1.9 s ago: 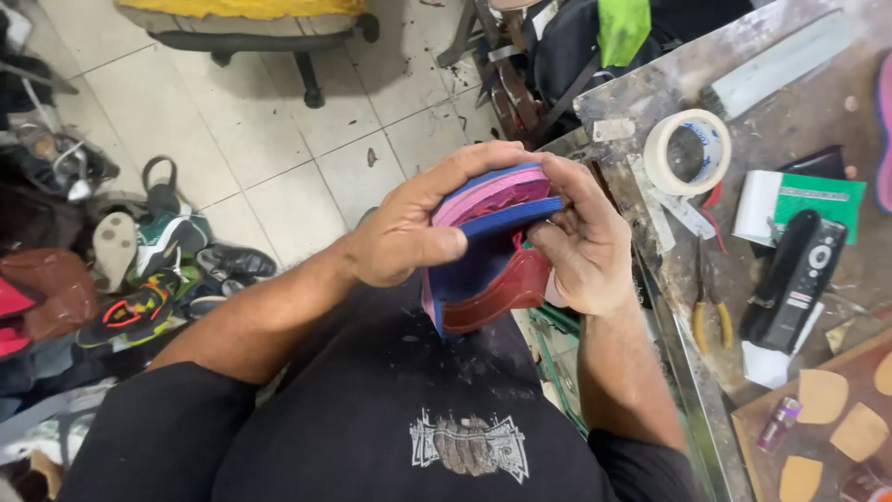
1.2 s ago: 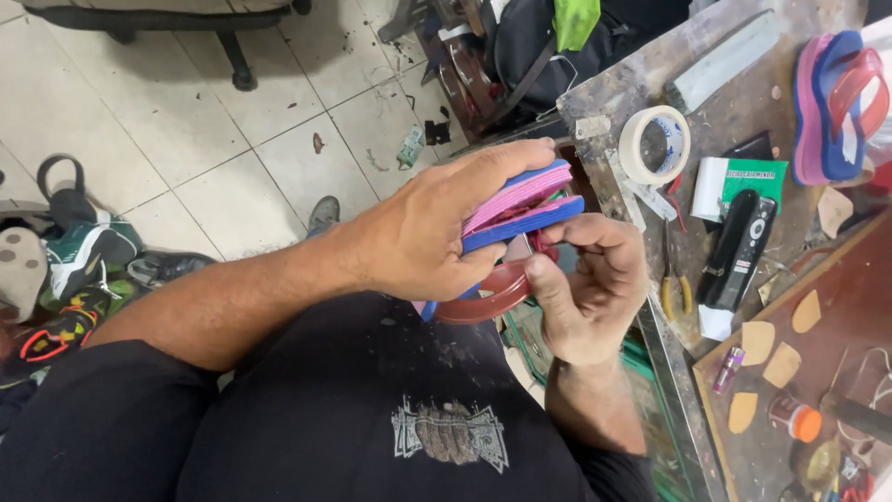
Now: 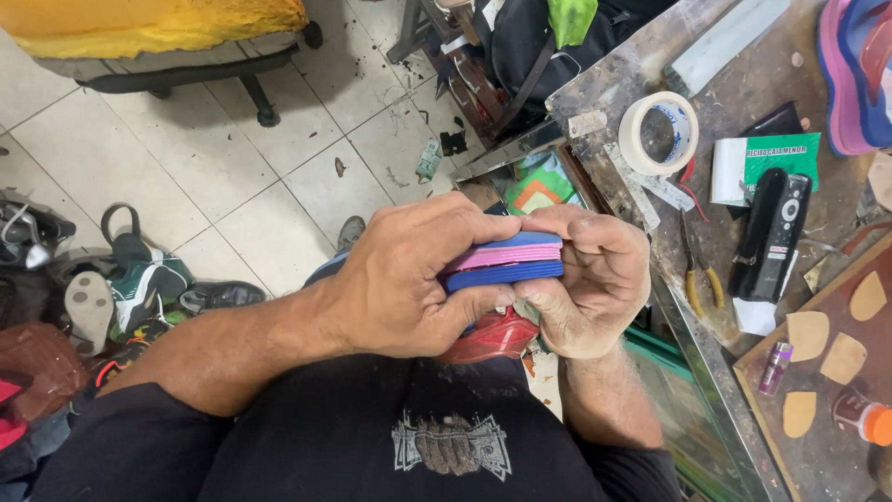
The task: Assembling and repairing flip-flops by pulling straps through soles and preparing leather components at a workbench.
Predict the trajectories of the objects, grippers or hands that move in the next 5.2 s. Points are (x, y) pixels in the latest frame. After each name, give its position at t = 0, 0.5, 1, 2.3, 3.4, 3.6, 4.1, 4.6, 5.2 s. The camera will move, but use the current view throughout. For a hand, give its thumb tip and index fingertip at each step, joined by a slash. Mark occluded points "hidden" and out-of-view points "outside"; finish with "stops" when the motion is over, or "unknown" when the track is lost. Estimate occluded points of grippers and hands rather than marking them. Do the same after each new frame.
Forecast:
blue and pink flip-flop with red strap: (499, 279) (491, 279) (482, 269) (460, 262) (444, 255) (447, 254) (442, 232) (439, 248) (460, 245)
left hand: (512, 293)/(514, 222) (498, 310)/(510, 206) (496, 254)/(486, 209) (472, 241)/(445, 207) (462, 209)/(432, 202) (463, 207)/(449, 201) (441, 190)/(453, 169) (450, 205)/(439, 195) (481, 267)/(483, 168)
right hand: (529, 292)/(580, 235) (533, 281)/(573, 211) (493, 247)/(510, 197) (464, 227)/(475, 170) (466, 196)/(456, 160) (468, 199)/(460, 158) (488, 185)/(471, 143) (477, 195)/(473, 154) (561, 153)/(503, 154)

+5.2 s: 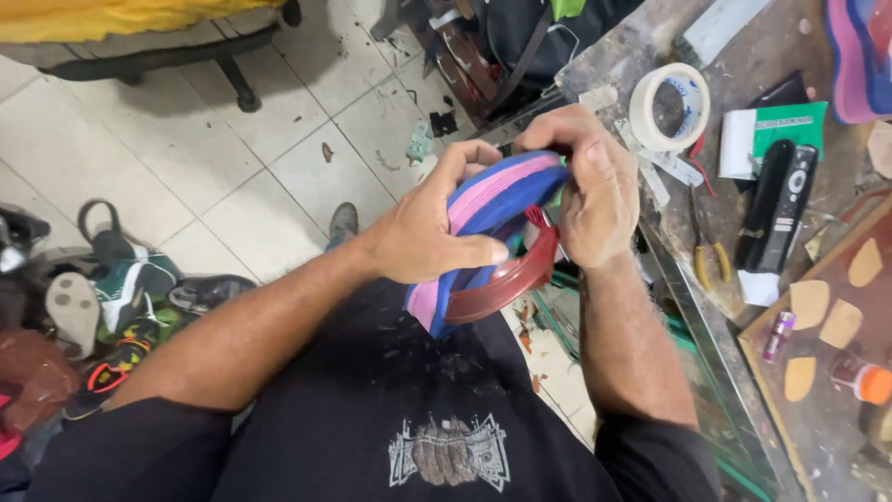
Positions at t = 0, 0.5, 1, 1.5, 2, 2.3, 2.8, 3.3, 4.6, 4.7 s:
blue and pink flip-flop with red strap: (484, 237) (503, 246) (495, 244) (476, 242) (444, 230) (409, 238) (393, 263) (460, 276) (455, 296) (453, 284)
left hand: (504, 259)/(501, 155) (521, 286)/(502, 143) (504, 280)/(487, 148) (507, 268)/(489, 138) (418, 121)/(451, 109) (430, 207)/(446, 99) (393, 243)/(411, 181) (490, 258)/(482, 192) (535, 278)/(514, 167) (521, 266)/(505, 158)
right hand: (597, 139)/(528, 141) (556, 160)/(519, 158) (560, 137)/(519, 150) (568, 196)/(512, 148) (469, 241)/(474, 170) (402, 244)/(436, 174) (386, 283)/(411, 210) (503, 226)/(500, 166) (504, 173)/(493, 167) (525, 147)/(497, 171)

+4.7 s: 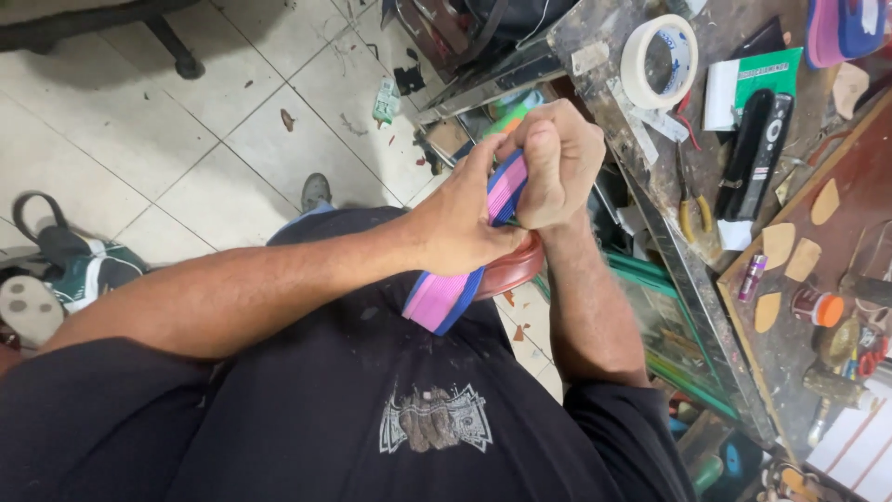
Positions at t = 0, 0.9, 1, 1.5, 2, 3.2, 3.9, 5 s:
blue and pink flip-flop with red strap: (471, 265) (429, 134) (435, 143) (491, 208) (525, 277) (584, 22) outside outside
blue and pink flip-flop with red strap and white label: (845, 28) (845, 28) (845, 28) (845, 28) (845, 28) (845, 28) outside (841, 155)
left hand: (537, 241)/(511, 128) (429, 134)/(409, 90) (436, 139)/(419, 100) (497, 204)/(471, 158) (544, 280)/(517, 229) outside outside outside
right hand: (544, 121)/(509, 145) (436, 199)/(492, 158) (438, 205)/(494, 169) (525, 229)/(548, 218) (545, 282)/(563, 266) (714, 144)/(752, 120) (809, 33)/(864, 7) (723, 235)/(772, 185)

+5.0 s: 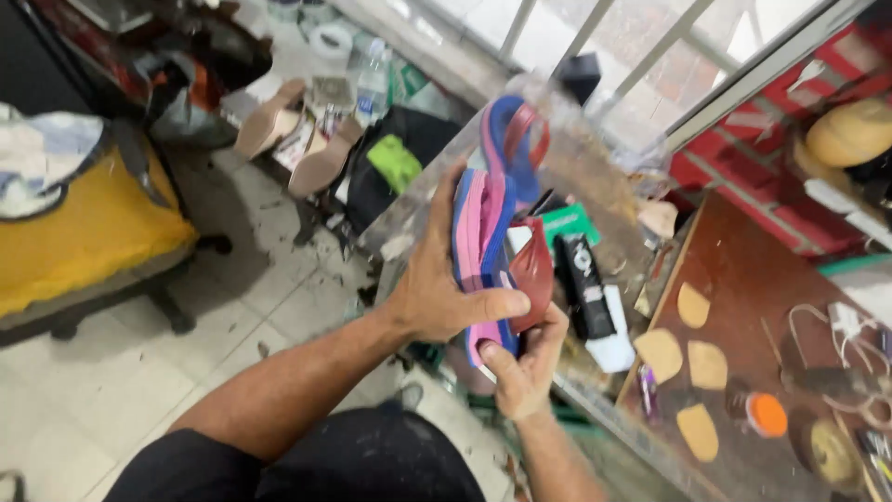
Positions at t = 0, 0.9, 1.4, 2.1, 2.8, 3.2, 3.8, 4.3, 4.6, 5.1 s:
blue and pink flip-flop with red strap and white label: (491, 265) outside outside outside outside outside outside outside stops
yellow-handled needle-nose pliers: (546, 331) (546, 331) (546, 331) (546, 331) (544, 324) (558, 357) outside outside outside outside
left hand: (517, 305)/(458, 163) outside/(470, 439) outside/(530, 468) outside/(516, 453) outside/(415, 438) outside/(422, 451) outside/(461, 475) outside/(474, 487) outside outside
right hand: (491, 350)/(530, 301) outside outside outside (562, 342)/(556, 326) (582, 379)/(590, 383) outside outside outside outside

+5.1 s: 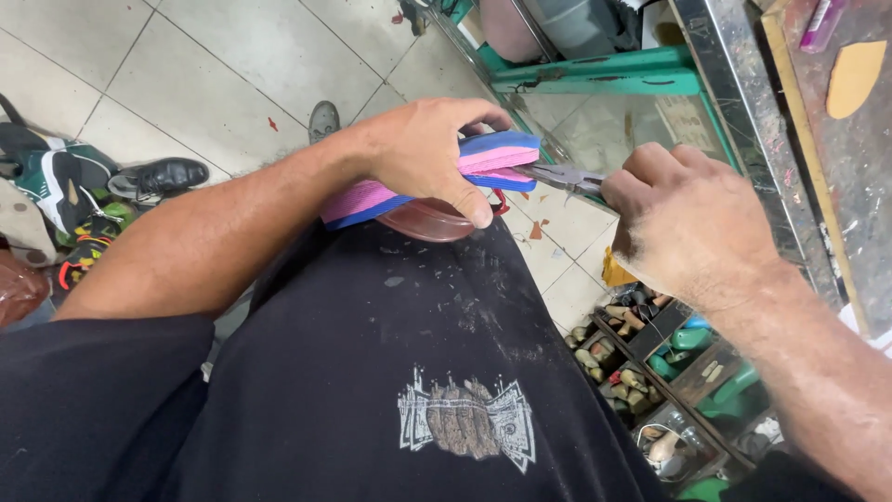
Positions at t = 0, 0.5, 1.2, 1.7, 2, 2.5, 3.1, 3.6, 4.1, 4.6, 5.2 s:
blue and pink flip-flop with red strap and white label: (435, 185) (440, 184) (433, 188) (435, 189) (433, 194) (432, 199) (449, 124) (455, 122) (449, 139) (431, 171) (408, 214)
yellow-handled needle-nose pliers: (585, 183) (584, 187) (572, 203) (573, 199) (577, 196) (564, 193) outside outside outside stops
left hand: (481, 214)/(509, 131) (487, 210)/(509, 132) (478, 215)/(505, 149) (474, 217)/(505, 146) (472, 221)/(507, 154) (466, 219)/(506, 163) (482, 101)/(495, 28) (476, 80)/outside (470, 108)/outside (444, 132)/(438, 64) (426, 216)/(408, 157)
right hand: (626, 218)/(619, 196) (621, 225)/(599, 203) (616, 235)/(600, 222) (614, 225)/(603, 213) (636, 193)/(617, 208) (661, 202)/(572, 141) outside outside (484, 115)/outside (463, 144)/(493, 48) (455, 211)/(459, 117)

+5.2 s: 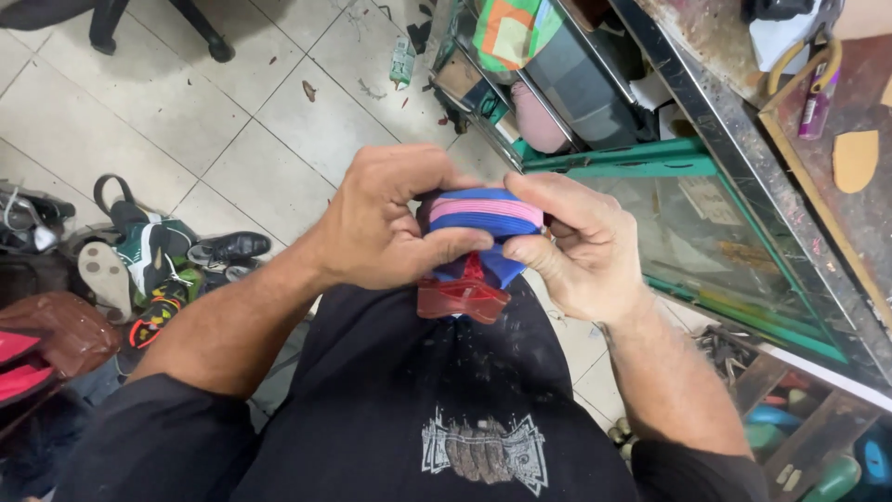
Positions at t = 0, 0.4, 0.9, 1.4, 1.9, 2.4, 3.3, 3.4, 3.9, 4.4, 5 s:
blue and pink flip-flop with red strap and white label: (474, 251) (457, 240) (441, 217) (517, 239) (513, 250) (490, 246) (459, 220) (448, 222) (381, 191) (331, 130) outside
left hand: (492, 245)/(476, 208) (459, 228)/(454, 188) (433, 175)/(421, 146) (541, 231)/(564, 122) (546, 242)/(563, 167) (521, 207)/(512, 162) (500, 204)/(483, 150) (489, 185)/(470, 152) (415, 149)/(385, 116) (333, 102)/(311, 29) outside
right hand: (508, 252)/(512, 184) (487, 227)/(497, 170) (480, 178)/(480, 145) (629, 101)/(580, 101) (558, 203)/(568, 137) (526, 186)/(531, 130) (476, 173)/(486, 110) (465, 176)/(477, 115) (384, 135)/(387, 73) (409, 27)/(410, 20) outside

